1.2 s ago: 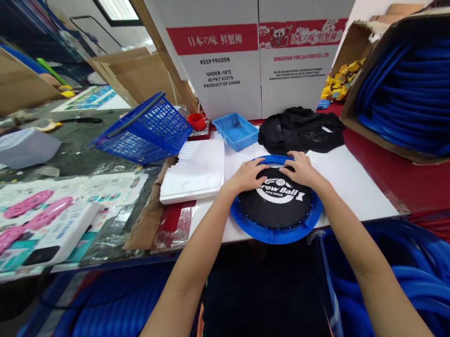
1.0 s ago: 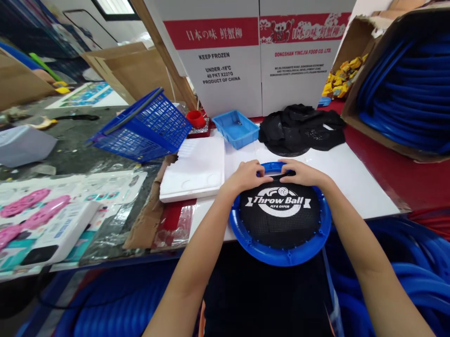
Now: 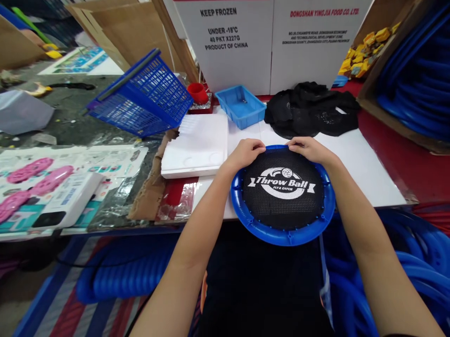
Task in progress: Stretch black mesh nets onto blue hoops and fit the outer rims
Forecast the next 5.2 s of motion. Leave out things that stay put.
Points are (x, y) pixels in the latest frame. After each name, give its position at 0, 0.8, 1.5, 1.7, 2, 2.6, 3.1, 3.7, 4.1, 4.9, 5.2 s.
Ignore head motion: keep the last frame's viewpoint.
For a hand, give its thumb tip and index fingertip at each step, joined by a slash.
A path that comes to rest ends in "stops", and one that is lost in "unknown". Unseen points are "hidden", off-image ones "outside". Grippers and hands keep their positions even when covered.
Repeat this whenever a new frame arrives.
left hand: (265, 149)/(266, 153) (266, 151)/(268, 147) (259, 155)/(261, 153) (257, 155)/(260, 154) (258, 154)/(261, 154) (255, 156)/(257, 156) (255, 157)/(256, 156) (255, 158)/(257, 159) (255, 156)/(257, 153) (263, 152)/(269, 151) (273, 153)/(275, 155)
right hand: (288, 148)/(286, 149) (289, 151)/(289, 154) (281, 154)/(276, 152) (282, 154)/(283, 155) (282, 154)/(283, 155) (283, 154)/(284, 156) (283, 153)/(284, 154) stops

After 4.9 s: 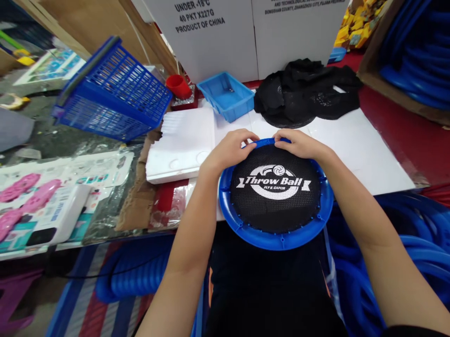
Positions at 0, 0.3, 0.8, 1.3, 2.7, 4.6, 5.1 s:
blue hoop with black Throw Ball mesh: (276, 193) (276, 192) (276, 193) (276, 192) (270, 195) hidden (286, 186)
left hand: (254, 146)/(260, 143) (264, 145)/(267, 147) (265, 141)/(267, 141) (265, 141)/(265, 137) (270, 153)/(275, 147) unknown
right hand: (275, 144)/(276, 146) (274, 142)/(275, 145) (273, 141)/(274, 145) (273, 141)/(274, 144) (276, 148)/(277, 150) outside outside

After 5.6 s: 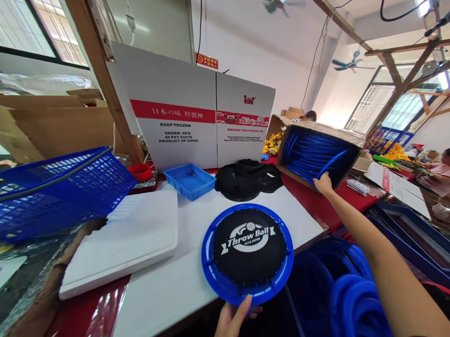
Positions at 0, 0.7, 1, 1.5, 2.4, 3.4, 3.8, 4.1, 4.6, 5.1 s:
blue hoop with black Throw Ball mesh: (247, 251) (251, 255) (245, 255) (244, 255) (247, 258) (235, 265) (233, 264) (236, 260) (234, 257) (239, 257)
blue plastic outer rim: (333, 166) (322, 171) (300, 181) (289, 200) (255, 258) (239, 241) (239, 245) (235, 251) (233, 250) (239, 251)
left hand: (250, 293)/(253, 296) (251, 309)/(261, 298) (237, 301)/(241, 285) (235, 306)/(230, 285) (237, 306)/(237, 291) (260, 307)/(242, 276) (253, 292)/(234, 267) (258, 282)/(237, 260) (256, 283)/(236, 263) (262, 287)/(240, 265)
right hand: (314, 181)/(320, 174) (300, 191)/(303, 185) (292, 197)/(289, 195) unknown

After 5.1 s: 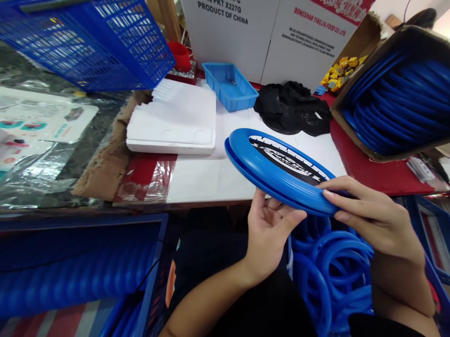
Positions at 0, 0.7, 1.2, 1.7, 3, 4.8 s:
blue hoop with black Throw Ball mesh: (283, 174) (271, 165) (262, 179) (261, 181) (258, 181) (285, 227)
blue plastic outer rim: (285, 168) (271, 164) (262, 179) (261, 181) (258, 181) (285, 223)
left hand: (306, 209)/(282, 182) (270, 196)/(265, 183) (254, 216)/(245, 205) (250, 220)/(239, 208) (243, 223)/(233, 208) (247, 244)/(253, 227)
right hand: (334, 214)/(323, 196) (294, 211)/(280, 201) (288, 220)/(295, 204) (304, 206)/(297, 207) (295, 208)/(304, 200) (322, 231)/(332, 200)

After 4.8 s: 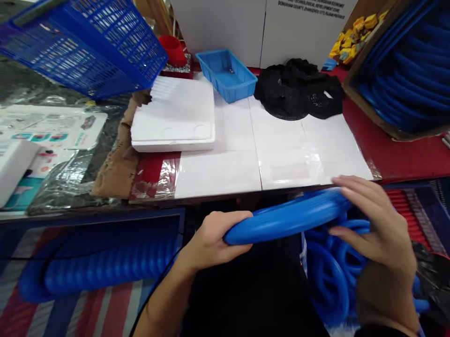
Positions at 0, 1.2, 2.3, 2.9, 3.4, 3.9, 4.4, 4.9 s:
blue hoop with black Throw Ball mesh: (288, 219) (290, 222) (294, 224) (299, 229) (278, 232) (280, 233) (282, 231) (276, 229)
blue plastic outer rim: (288, 214) (290, 217) (294, 218) (299, 225) (278, 228) (280, 229) (282, 227) (276, 224)
left hand: (250, 236)/(255, 220) (277, 239)/(278, 213) (272, 239)/(279, 213) (279, 244)/(291, 217) (234, 268)/(238, 209) (258, 261)/(260, 218) (289, 258)/(297, 232) (280, 246)/(289, 231)
right hand: (331, 222)/(341, 188) (311, 220)/(303, 210) (320, 223)/(316, 212) (326, 247)/(317, 224) (325, 253)/(315, 220) (316, 268)/(308, 231) (302, 262)/(296, 234) (289, 251)/(288, 231)

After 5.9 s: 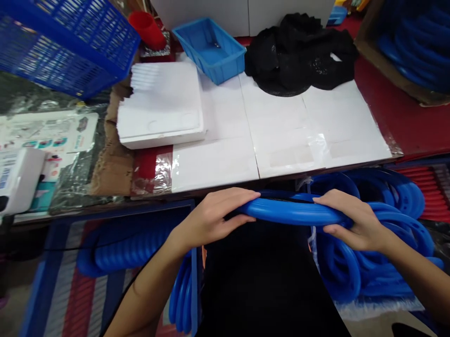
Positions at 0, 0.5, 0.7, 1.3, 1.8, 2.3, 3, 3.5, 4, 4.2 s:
blue hoop with black Throw Ball mesh: (292, 212) (282, 212) (281, 215) (291, 222) (285, 221) (275, 213) (281, 212) (281, 216) (278, 207) (286, 207)
blue plastic outer rim: (292, 208) (282, 208) (281, 211) (291, 216) (285, 217) (275, 209) (280, 208) (281, 212) (278, 202) (286, 203)
left hand: (253, 217)/(262, 194) (256, 222)/(262, 200) (227, 222)/(234, 198) (282, 239)/(289, 206) (278, 235)/(286, 211) (248, 226)/(249, 200) (258, 195)/(260, 195) (258, 230)/(260, 203) (246, 215)/(248, 192) (260, 218)/(266, 193)
right hand: (322, 228)/(313, 198) (301, 225)/(297, 200) (307, 227)/(302, 193) (304, 235)/(294, 204) (297, 233)/(293, 209) (303, 219)/(297, 197) (291, 222)/(289, 202) (301, 226)/(299, 198) (314, 213)/(317, 193) (311, 215)/(314, 194)

